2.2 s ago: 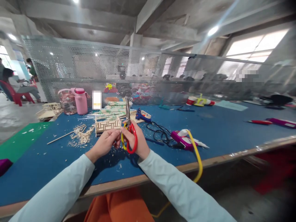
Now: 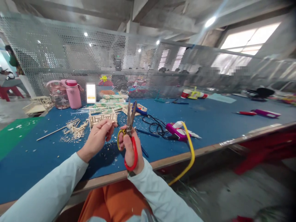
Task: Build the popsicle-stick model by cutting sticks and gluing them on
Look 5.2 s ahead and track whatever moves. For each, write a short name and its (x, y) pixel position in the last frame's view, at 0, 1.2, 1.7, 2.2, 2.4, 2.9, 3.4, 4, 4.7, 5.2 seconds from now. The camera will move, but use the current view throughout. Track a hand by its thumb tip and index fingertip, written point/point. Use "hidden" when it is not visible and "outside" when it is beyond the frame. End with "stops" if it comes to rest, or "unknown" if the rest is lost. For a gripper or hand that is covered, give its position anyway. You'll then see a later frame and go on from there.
red and yellow handled scissors: (129, 134) (150, 137) stops
wooden stick model frame: (103, 119) (103, 119) (103, 119) (107, 118) (106, 113) (111, 128) (110, 129) (113, 129) (112, 125) (112, 123)
short wooden stick piece: (115, 123) (117, 130) (114, 126) (125, 112) (127, 109) (110, 122) (109, 121) (107, 121) (107, 116) (112, 114)
left hand: (113, 121)/(116, 127) (117, 131)/(116, 138) (112, 125)/(112, 125) (107, 112)/(104, 119) (102, 108)/(105, 113) (112, 126)/(110, 119) (106, 121)/(107, 120) (111, 123)/(110, 128) (109, 120)/(102, 105) (111, 117)/(103, 105)
right hand: (124, 132)/(123, 127) (118, 127)/(117, 129) (117, 125)/(115, 127) (124, 114)/(124, 115) (128, 110)/(128, 110) (111, 120)/(109, 121) (110, 120)/(108, 126) (109, 123)/(106, 125) (108, 117)/(110, 118) (118, 110)/(111, 105)

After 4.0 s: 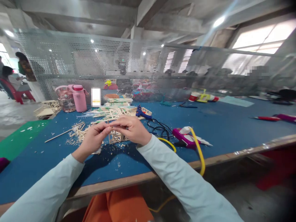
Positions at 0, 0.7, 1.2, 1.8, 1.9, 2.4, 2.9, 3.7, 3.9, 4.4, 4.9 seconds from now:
red and yellow handled scissors: (161, 141) (161, 141) (161, 141) (161, 141) (161, 141) (161, 141) (161, 141) (161, 141) (161, 141) (161, 141) (152, 144)
wooden stick model frame: (116, 134) (115, 130) (115, 127) (117, 126) (116, 126) (117, 125) (117, 123) (111, 121) stops
short wooden stick piece: (110, 125) (110, 120) (115, 119) (115, 121) (115, 121) (114, 120) (123, 119) (126, 119) (119, 126) (113, 127) (115, 129)
left hand: (114, 128)/(113, 133) (113, 125)/(106, 109) (114, 122)/(106, 110) (114, 121)/(107, 110) (115, 122)/(107, 110) (116, 123)/(109, 110) (120, 134)/(112, 115) unknown
right hand: (112, 128)/(109, 129) (111, 121)/(113, 122) (121, 114)/(115, 110) (119, 125)/(116, 122) (119, 124)/(116, 122) (116, 122)/(115, 121) (125, 119)/(123, 120) (125, 119)/(124, 122) (119, 125)/(120, 129) (141, 141)/(139, 134) (156, 148)/(151, 138)

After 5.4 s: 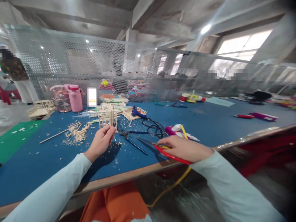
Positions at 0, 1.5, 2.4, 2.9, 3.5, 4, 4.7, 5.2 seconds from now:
red and yellow handled scissors: (160, 148) (124, 144) (135, 134) (133, 134) (127, 136) (117, 141) (119, 144) (121, 142)
short wooden stick piece: (114, 128) (119, 133) (122, 134) (119, 135) (113, 125) (115, 128) (117, 131) (118, 133)
left hand: (115, 127)/(114, 136) (117, 135)/(117, 138) (123, 136)/(122, 138) (120, 131)/(116, 145) (113, 124)/(113, 135) (111, 127)/(111, 139) (114, 131)/(114, 140) (116, 133)/(116, 142)
right hand: (159, 151)/(155, 149) (119, 150)/(117, 146) (123, 134)/(127, 129) (120, 137)/(124, 129) (120, 140)/(119, 131) (116, 151)/(107, 134) (119, 157)/(108, 138) (117, 151)/(111, 142)

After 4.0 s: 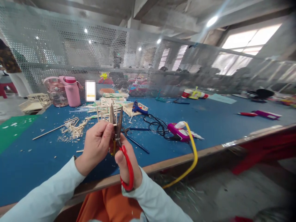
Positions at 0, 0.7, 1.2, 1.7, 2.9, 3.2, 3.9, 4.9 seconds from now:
red and yellow handled scissors: (118, 142) (121, 145) (123, 142) (123, 146) (160, 146) (160, 145) (158, 141) (158, 141)
wooden stick model frame: (106, 113) (106, 113) (106, 113) (106, 113) (106, 113) (106, 113) (106, 113) (105, 124)
short wooden stick piece: (115, 125) (117, 129) (119, 131) (119, 130) (117, 128) (117, 129) hidden (103, 114)
left hand: (111, 124)/(110, 137) (114, 128)/(114, 138) (117, 131)/(116, 140) (116, 130)/(117, 141) (116, 128)/(116, 133) (116, 128)/(115, 134) (92, 112)/(92, 109) (109, 118)/(109, 117)
right hand: (116, 152)/(107, 131) (120, 159)/(107, 135) (118, 151)/(110, 139) (123, 162)/(108, 139) (166, 149)/(159, 145) (139, 134)/(135, 129) (121, 139)/(123, 143) (103, 114)/(105, 115)

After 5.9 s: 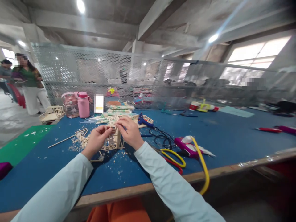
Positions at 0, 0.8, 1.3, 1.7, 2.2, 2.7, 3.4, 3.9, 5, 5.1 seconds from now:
right hand: (116, 124)/(114, 125) (112, 126)/(112, 126) (112, 125)/(112, 126) (115, 126)/(112, 127) (120, 128)/(120, 126) (119, 128)/(120, 124) (118, 128)/(119, 125) (121, 125)/(120, 121) (117, 130)/(110, 129) (117, 130)/(110, 130)

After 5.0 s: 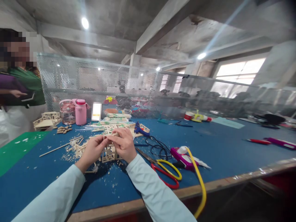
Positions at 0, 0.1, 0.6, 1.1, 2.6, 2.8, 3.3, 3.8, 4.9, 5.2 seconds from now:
red and yellow handled scissors: (156, 165) (156, 165) (156, 165) (156, 165) (156, 165) (156, 165) (156, 165) (155, 164) (134, 169) (134, 169)
short wooden stick piece: (106, 137) (106, 137) (106, 137) (111, 137) (133, 161) (133, 172) (127, 167) (135, 156) (128, 149) (130, 151)
left hand: (110, 139)/(111, 144) (110, 138)/(110, 144) (110, 140)/(111, 143) (111, 141)/(113, 140) (102, 135)/(101, 131) (107, 146)/(105, 151) (128, 164)/(121, 176) (135, 152)/(133, 163) (126, 148)/(122, 161) (128, 150)/(124, 163)
right hand: (112, 138)/(105, 138) (112, 139)/(106, 139) (111, 138)/(105, 138) (114, 138)/(109, 135) (133, 163)/(130, 163) (135, 173)/(132, 172) (133, 167)/(129, 163) (162, 170)/(158, 160) (132, 178)/(122, 156) (132, 181)/(123, 157)

